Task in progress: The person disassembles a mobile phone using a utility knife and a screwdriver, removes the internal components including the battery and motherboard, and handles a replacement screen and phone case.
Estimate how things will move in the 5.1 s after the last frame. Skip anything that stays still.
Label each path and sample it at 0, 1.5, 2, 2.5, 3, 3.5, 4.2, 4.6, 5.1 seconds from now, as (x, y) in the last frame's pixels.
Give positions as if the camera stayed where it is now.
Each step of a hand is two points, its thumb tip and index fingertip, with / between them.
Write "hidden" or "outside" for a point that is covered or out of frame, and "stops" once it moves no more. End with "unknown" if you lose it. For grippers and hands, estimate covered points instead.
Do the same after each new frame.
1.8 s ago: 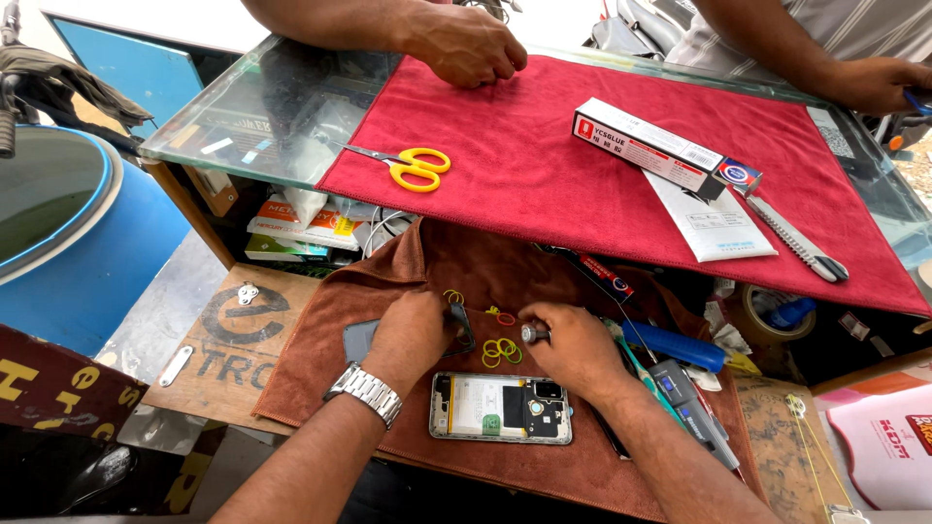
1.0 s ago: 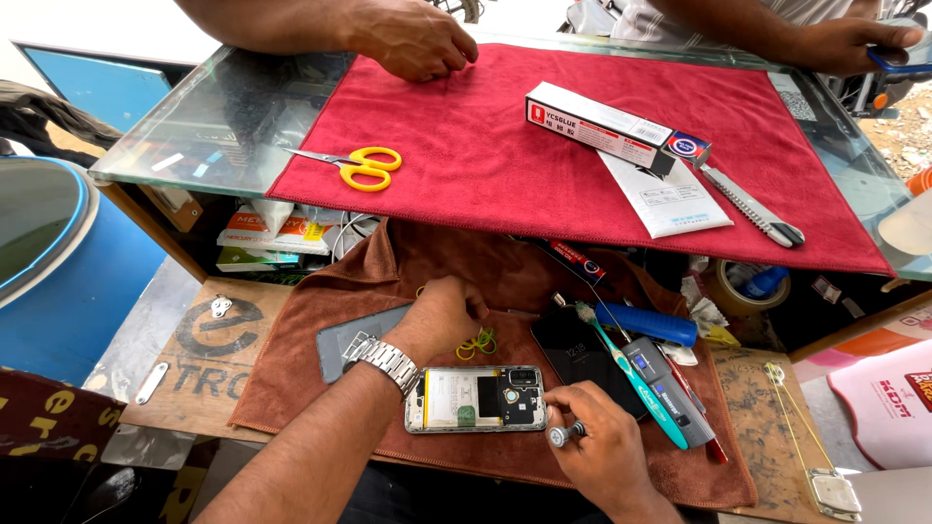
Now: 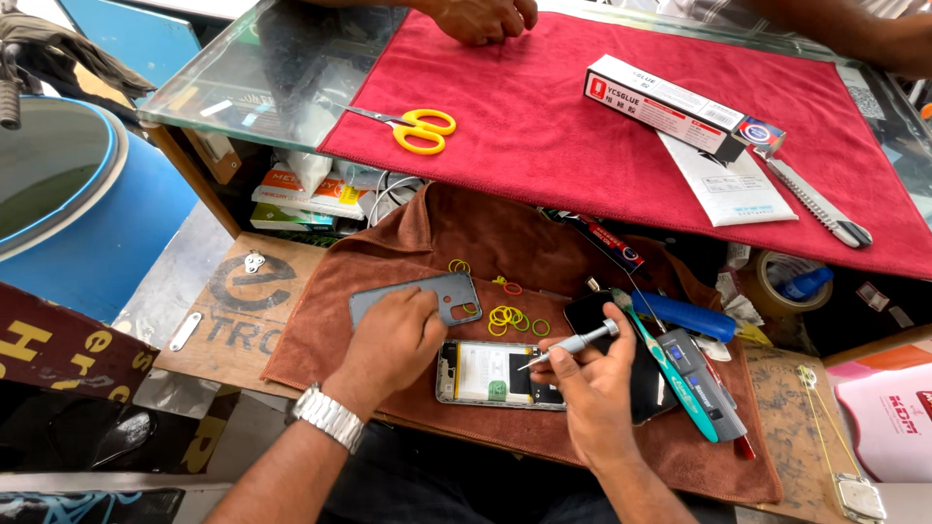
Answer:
silver precision screwdriver: (572, 344) (468, 317) hidden hidden hidden (474, 313) (486, 321) (475, 331) hidden
left hand: (436, 317)/(428, 314) (454, 362)/(452, 337) (405, 323)/(402, 306) (407, 311)/(405, 308) (402, 315)/(400, 307) (446, 324)/(432, 321) (451, 344)/(448, 336) (448, 368)/(450, 354) (432, 387)/(441, 368)
right hand: (557, 352)/(603, 307) (464, 341)/(465, 293) (454, 315)/(443, 293) (453, 315)/(458, 308) (444, 328)/(438, 303) (464, 314)/(466, 298) (478, 327)/(475, 308) (465, 343)/(463, 322) (458, 373)/(431, 361)

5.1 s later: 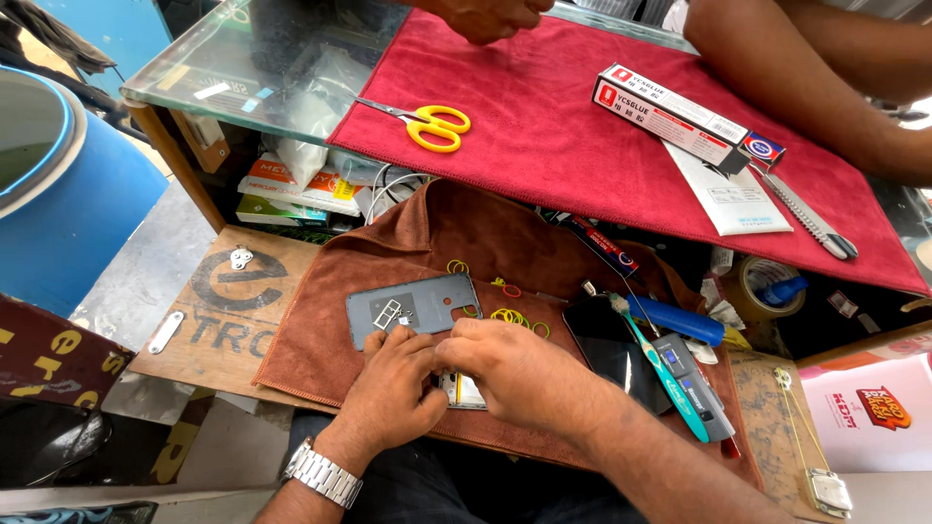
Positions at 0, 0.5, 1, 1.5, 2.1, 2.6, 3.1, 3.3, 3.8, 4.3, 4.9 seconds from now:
left hand: (435, 392)/(443, 373) (432, 399)/(441, 376) (424, 356)/(425, 339) (406, 319)/(404, 322) (441, 344)/(432, 338) (443, 382)/(439, 369) (450, 375)/(439, 367) (451, 381)/(442, 372) (439, 415)/(440, 389) (439, 412)/(442, 390) (411, 317)/(410, 309)
right hand: (468, 378)/(442, 367) (452, 394)/(441, 369) (454, 367)/(447, 349) (460, 357)/(453, 333) (458, 363)/(452, 344) (447, 372)/(447, 348) (465, 355)/(460, 333) (470, 371)/(452, 345) (453, 392)/(438, 378) (442, 427)/(425, 397) (436, 406)/(430, 370)

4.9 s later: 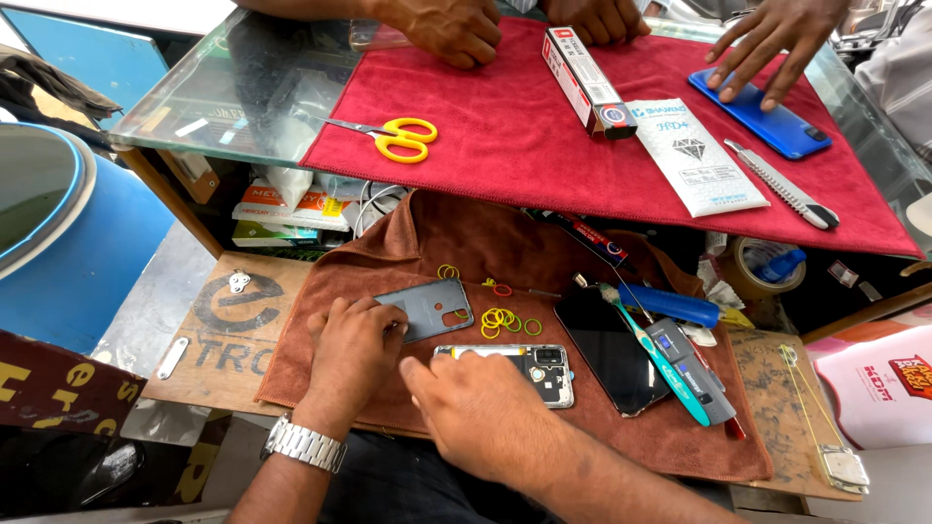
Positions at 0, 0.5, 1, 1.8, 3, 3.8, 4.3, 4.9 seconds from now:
silver precision screwdriver: hidden hidden (450, 386) (578, 353) (562, 337) (549, 345) (563, 334) (555, 340)
left hand: (402, 327)/(401, 318) (391, 339)/(395, 333) (426, 330)/(413, 327) (511, 376)/(508, 357) (529, 401)/(527, 364) (533, 402)/(524, 366) (529, 370)/(522, 363) (527, 377)/(522, 369)
right hand: (425, 411)/(416, 378) (430, 420)/(405, 382) (433, 407)/(443, 358) (560, 360)/(602, 316) (548, 355)/(559, 309) (544, 364)/(537, 325) (553, 350)/(568, 305) (539, 361)/(547, 315)

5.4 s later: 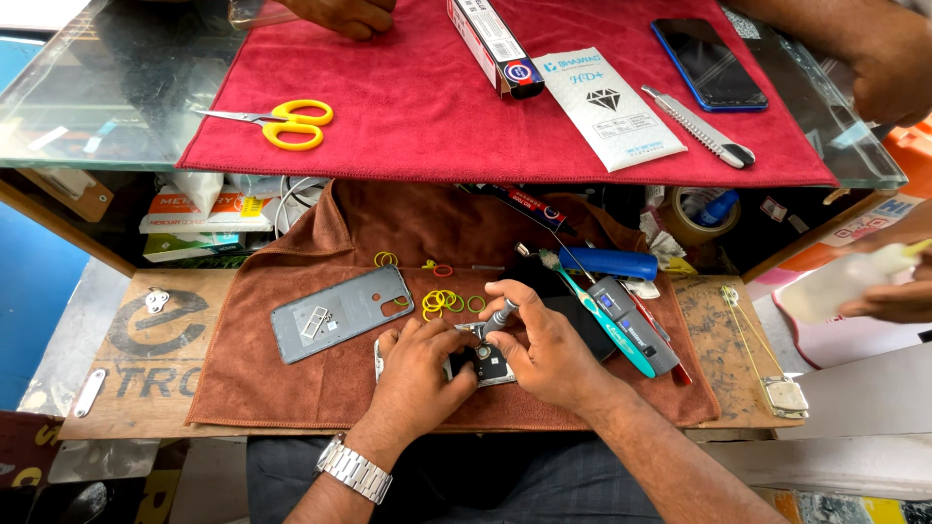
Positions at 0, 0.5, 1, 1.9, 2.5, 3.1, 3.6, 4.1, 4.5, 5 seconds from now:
silver precision screwdriver: (498, 319) (495, 325) (540, 324) (535, 330) (538, 337) (546, 332) (544, 326) (552, 317) (549, 334) (547, 334)
opened phone with exposed battery and board: (446, 358) (448, 360) (456, 356) (453, 356) (453, 357) (453, 357) (452, 355) (450, 358) (455, 384) (454, 380)
left hand: (472, 377)/(473, 348) (479, 360)/(475, 350) (469, 353)/(471, 341) (461, 365)/(466, 338) (475, 380)/(465, 349) (493, 391)/(482, 349) (487, 393)/(477, 358) (494, 393)/(470, 320) (464, 394)/(455, 321) (468, 364)/(464, 332)
right hand: (492, 340)/(490, 287) (492, 344)/(485, 292) (528, 335)/(567, 283) (518, 344)/(547, 297) (525, 345)/(558, 300) (531, 338)/(565, 292) (527, 337)/(562, 289) (540, 312)/(573, 275) (544, 323)/(561, 279) (537, 329)/(556, 281)

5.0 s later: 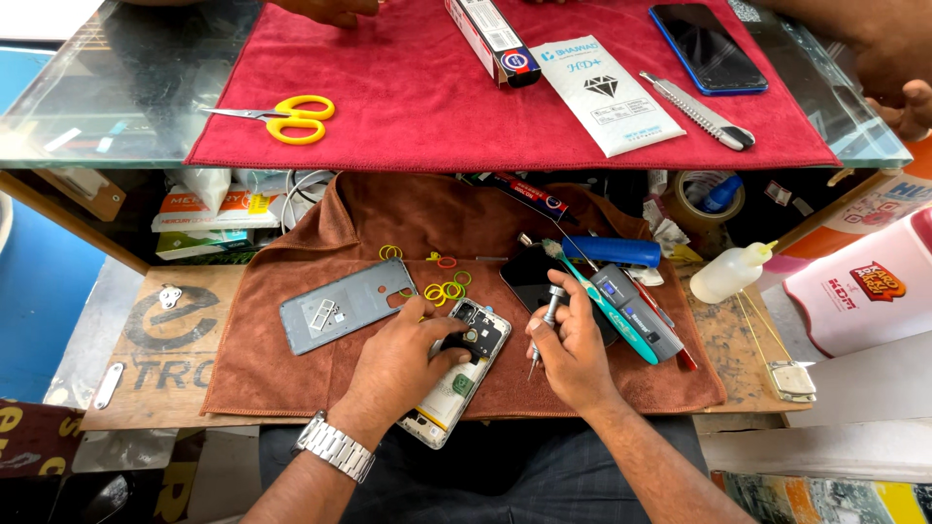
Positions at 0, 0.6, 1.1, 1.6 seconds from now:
silver precision screwdriver: (546, 326) (524, 319) (507, 302) (494, 298)
left hand: (466, 358)/(462, 326) (453, 351)/(461, 340) (446, 355)/(456, 342) (446, 359)/(458, 342)
right hand: (536, 322)/(554, 273) (492, 338)/(493, 316) (477, 325)/(484, 317) (473, 331)/(481, 328)

